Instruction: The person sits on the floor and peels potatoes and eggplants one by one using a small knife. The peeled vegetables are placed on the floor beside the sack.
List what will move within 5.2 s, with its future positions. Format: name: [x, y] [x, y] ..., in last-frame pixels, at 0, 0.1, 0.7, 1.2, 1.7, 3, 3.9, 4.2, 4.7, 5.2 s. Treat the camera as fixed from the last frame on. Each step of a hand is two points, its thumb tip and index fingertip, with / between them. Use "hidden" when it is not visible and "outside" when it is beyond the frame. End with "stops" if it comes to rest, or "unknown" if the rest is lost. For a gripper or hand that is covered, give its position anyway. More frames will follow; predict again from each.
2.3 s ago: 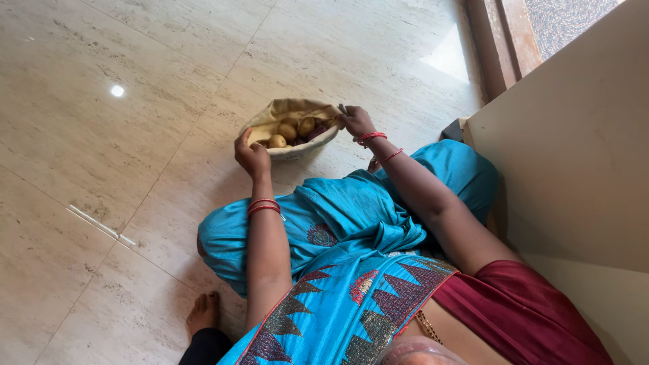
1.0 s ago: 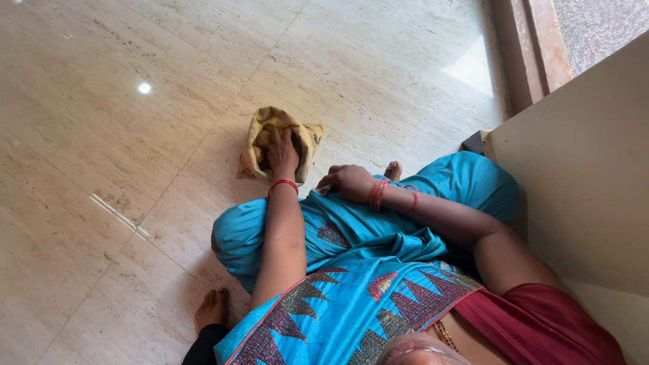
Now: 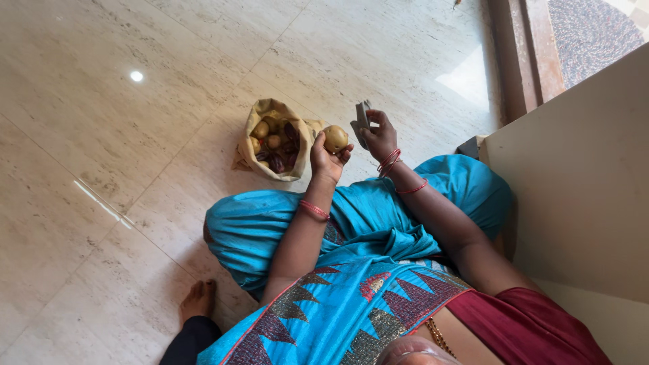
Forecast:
small grey folded scraper: [362, 122] [358, 122] [335, 131] [346, 132] [342, 128] [344, 131] [342, 128] [338, 131] [339, 123] [334, 133]
left hand: [317, 132]/[332, 132] [326, 136]/[334, 136] [327, 131]/[331, 133] [324, 131]/[333, 129] [336, 132]/[344, 139] [343, 142]/[337, 135] [331, 133]/[330, 129] [324, 135]/[324, 128] [334, 134]/[335, 128] [324, 133]/[314, 130]
right hand: [362, 129]/[368, 112] [360, 128]/[365, 112] [344, 142]/[336, 135] [350, 131]/[342, 126] [346, 135]/[343, 130] [349, 135]/[346, 123] [348, 133]/[345, 120] [344, 137]/[339, 125] [351, 128]/[343, 120] [336, 142]/[333, 136]

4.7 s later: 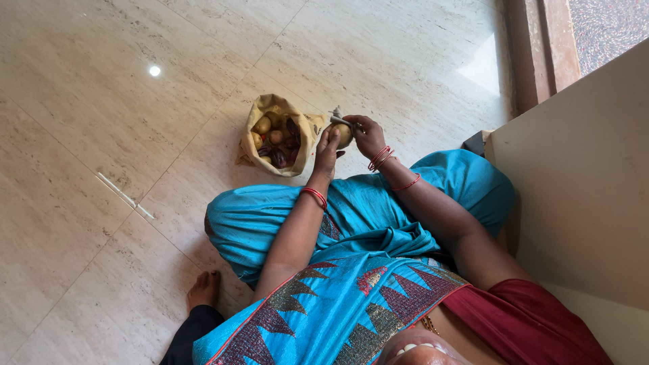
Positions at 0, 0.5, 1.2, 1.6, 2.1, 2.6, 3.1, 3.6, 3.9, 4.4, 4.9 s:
small grey folded scraper: [342, 121] [337, 131] [342, 123] [344, 129] [338, 139] [346, 124] [334, 148] [347, 129] [327, 153] [349, 135] [344, 130]
round tan potato: [341, 135] [338, 134] [334, 132] [332, 133] [323, 138] [341, 137] [321, 141] [341, 142] [317, 141] [343, 144] [335, 139]
left hand: [336, 131]/[338, 125] [327, 131]/[317, 127] [334, 131]/[327, 119] [332, 132]/[323, 129] [327, 132]/[317, 130] [340, 134]/[329, 129] [318, 133]/[313, 131] [348, 143]/[342, 133] [316, 131]/[307, 129] [352, 144]/[345, 133] [335, 131]/[326, 137]
right hand: [354, 126]/[346, 118] [339, 140]/[336, 134] [349, 127]/[345, 122] [350, 134]/[347, 125] [340, 143]/[335, 131] [357, 128]/[352, 120] [334, 152]/[333, 144] [353, 133]/[350, 124] [328, 159]/[328, 155] [350, 131]/[351, 125] [351, 136]/[349, 127]

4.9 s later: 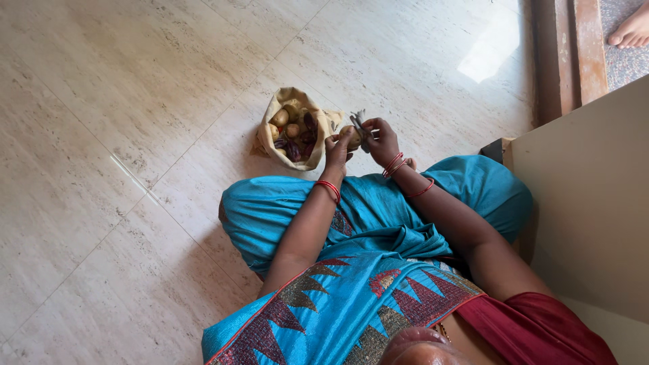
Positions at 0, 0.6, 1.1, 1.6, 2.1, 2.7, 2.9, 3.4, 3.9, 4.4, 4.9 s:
round tan potato: [350, 137] [341, 135] [352, 133] [363, 138] [357, 141] [351, 147] [356, 143] [354, 144] [351, 140] [353, 135] [342, 134]
left hand: [351, 129]/[341, 135] [345, 128]/[337, 131] [351, 131]/[344, 127] [366, 138]/[366, 132] [355, 132]/[358, 126] [349, 135]/[350, 135] [348, 136]/[355, 135] [350, 134]/[351, 134] [354, 131]/[355, 131] [349, 131]/[349, 121] [340, 127]/[336, 126]
right hand: [366, 135]/[366, 126] [352, 144]/[351, 137] [366, 134]/[366, 126] [373, 126]/[371, 121] [366, 133]/[364, 128] [360, 141]/[359, 134] [368, 133]/[366, 128] [366, 137]/[364, 130] [361, 137]/[361, 131] [366, 131]/[364, 126] [355, 145]/[354, 139]

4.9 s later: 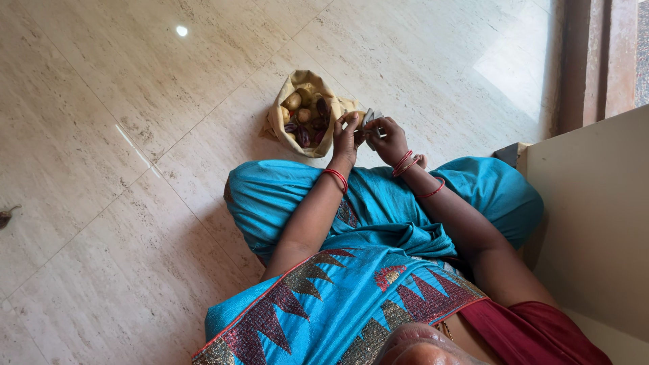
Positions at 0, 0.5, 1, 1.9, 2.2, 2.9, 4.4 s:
small grey folded scraper: [366, 123] [384, 120] [376, 122] [372, 119] [364, 118] [375, 113] hidden
round tan potato: [356, 122] [373, 126] [363, 127] [364, 125] [352, 119] [372, 128] hidden
left hand: [355, 114]/[350, 113] [370, 128]/[366, 116] [358, 121]/[364, 119] [362, 118]/[360, 109] [345, 111]/[350, 108] [374, 121]/[372, 113] [312, 131]/[305, 112]
right hand: [369, 135]/[369, 129] [388, 117]/[384, 113] [377, 124]/[375, 118] [375, 125]/[376, 110] [368, 134]/[366, 127] [386, 118]/[381, 111] [441, 129]/[449, 126]

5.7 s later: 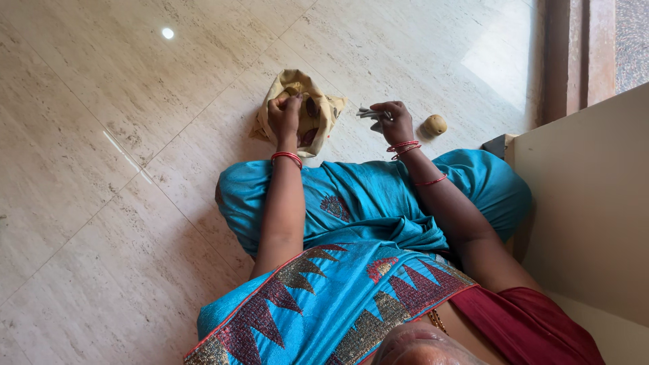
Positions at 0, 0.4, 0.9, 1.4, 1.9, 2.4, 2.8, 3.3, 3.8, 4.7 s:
small grey folded scraper: [375, 117] [370, 119] [382, 106] [366, 123] [371, 113] [369, 115] [368, 115] [362, 113] [360, 105] [365, 113]
small purple eggplant with stem: hidden [345, 109] [367, 109] [349, 116] [363, 121] [361, 120] [359, 121] [350, 109] stops
left hand: [296, 94]/[289, 98] [348, 111]/[350, 110] [371, 118]/[361, 107] [354, 113]/[348, 105] [365, 117]/[362, 110] [363, 117]/[360, 111] [358, 115]/[357, 108] [349, 107]/[348, 96] stops
right hand: [380, 114]/[374, 106] [380, 115]/[370, 107] [378, 111]/[386, 95] [365, 122]/[361, 114] [373, 113]/[372, 104] [372, 116]/[372, 108] [372, 116]/[372, 108] [365, 118]/[365, 109] [367, 113]/[367, 105] [362, 118]/[364, 110]

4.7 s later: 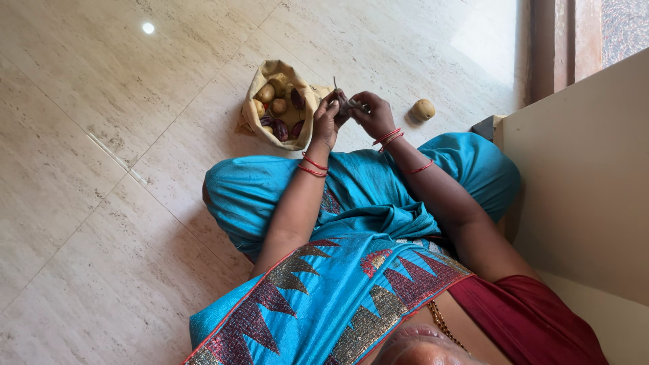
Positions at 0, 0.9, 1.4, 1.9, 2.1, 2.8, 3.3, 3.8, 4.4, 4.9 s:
small grey folded scraper: [354, 105] [346, 127] [360, 109] [362, 102] [359, 106] [364, 107] [354, 123] [358, 114] [366, 106] [363, 110]
small purple eggplant with stem: [340, 104] [324, 106] [348, 121] [355, 122] [350, 121] [355, 125] [340, 119] [344, 119] [355, 123] [353, 122]
left hand: [337, 101]/[337, 91] [327, 104]/[320, 98] [349, 115]/[350, 109] [354, 116]/[357, 112] [348, 113]/[350, 109] [355, 117]/[357, 114] [342, 111]/[339, 108] [342, 110]/[341, 106] [353, 115]/[356, 111] [355, 116]/[356, 109]
right hand: [352, 111]/[353, 102] [350, 129]/[349, 121] [358, 112]/[361, 105] [359, 105]/[363, 98] [358, 109]/[360, 102] [360, 112]/[362, 105] [354, 126]/[355, 118] [355, 120]/[356, 113] [362, 109]/[364, 105] [359, 114]/[360, 108]

